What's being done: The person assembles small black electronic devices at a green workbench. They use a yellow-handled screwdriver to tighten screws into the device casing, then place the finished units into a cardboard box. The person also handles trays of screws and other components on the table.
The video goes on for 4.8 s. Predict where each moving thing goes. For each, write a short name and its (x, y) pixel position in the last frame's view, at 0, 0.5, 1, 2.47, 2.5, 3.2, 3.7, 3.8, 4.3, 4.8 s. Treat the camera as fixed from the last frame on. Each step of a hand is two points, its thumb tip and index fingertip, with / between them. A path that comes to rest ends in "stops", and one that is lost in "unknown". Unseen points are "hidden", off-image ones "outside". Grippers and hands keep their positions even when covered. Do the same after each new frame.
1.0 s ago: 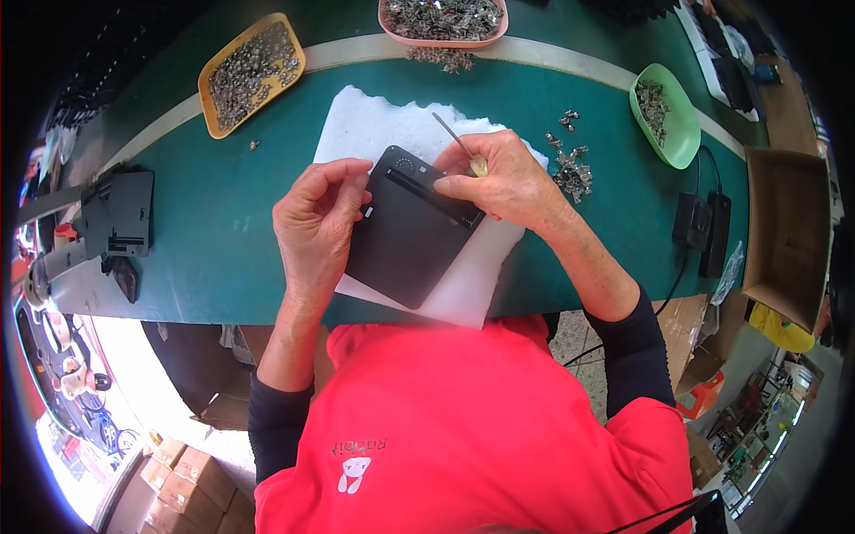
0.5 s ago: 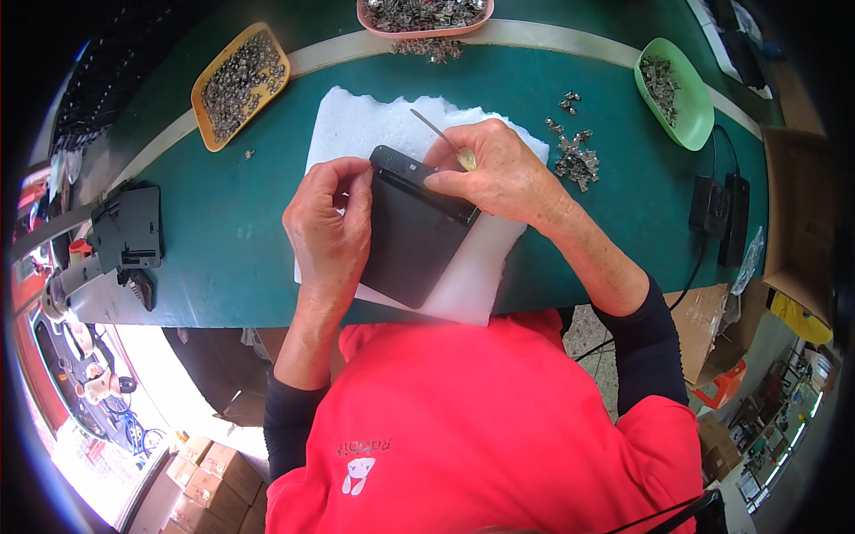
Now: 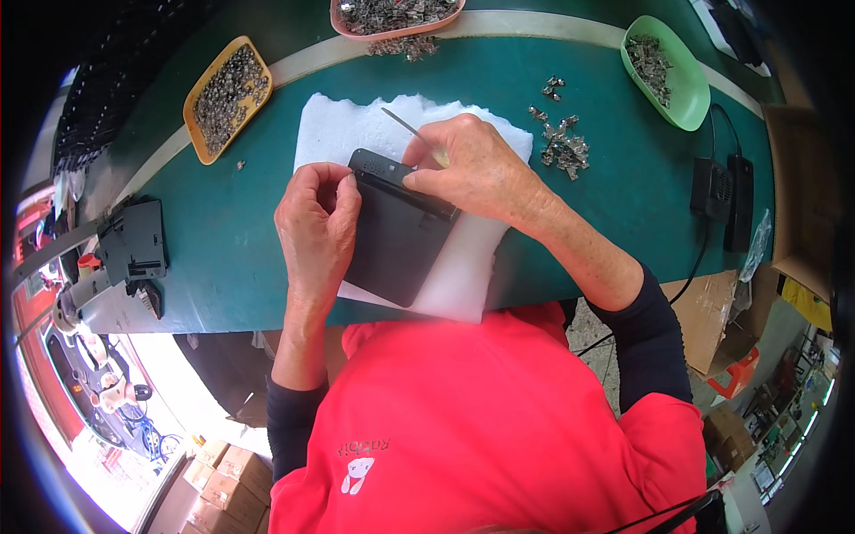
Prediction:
yellow-handled screwdriver: (425, 142) (424, 143) hidden (438, 139) (437, 140) (427, 148) (418, 154) (395, 149) (377, 183) hidden
left hand: (346, 178)/(344, 179) (354, 180)/(345, 180) (357, 186)/(351, 174) (354, 181)/(349, 169) (353, 180)/(349, 170) (354, 175)/(341, 175) (362, 200)/(354, 182) (360, 199)/(350, 179) (362, 195)/(355, 176) (368, 198)/(362, 175)

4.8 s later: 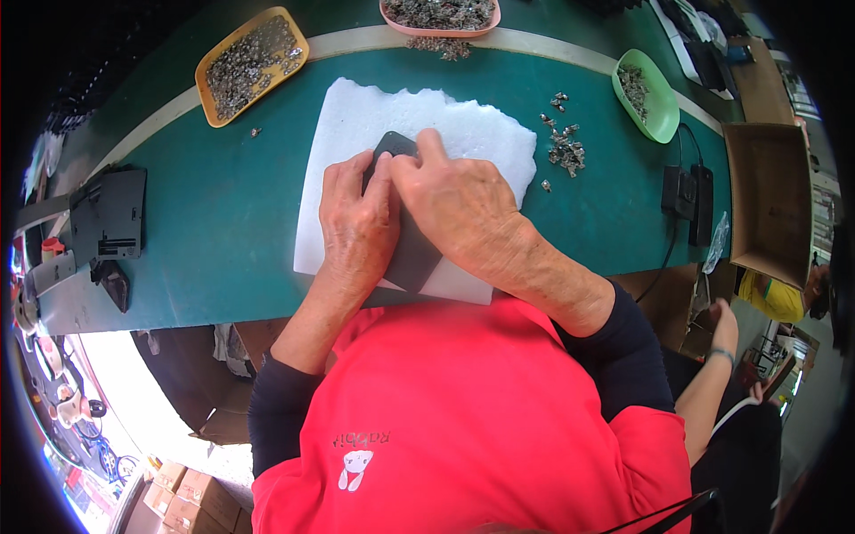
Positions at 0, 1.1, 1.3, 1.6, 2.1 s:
black plastic device casing: (407, 224) (426, 223) (431, 222) (427, 230) (415, 212)
left hand: (387, 179)/(386, 155) (422, 173)/(420, 170) (420, 172)/(416, 172) (418, 164)/(410, 165) (415, 191)/(427, 168)
right hand: (421, 187)/(416, 172) (484, 189)/(480, 184) (482, 191)/(477, 186) (484, 194)/(481, 190) (492, 192)/(484, 184)

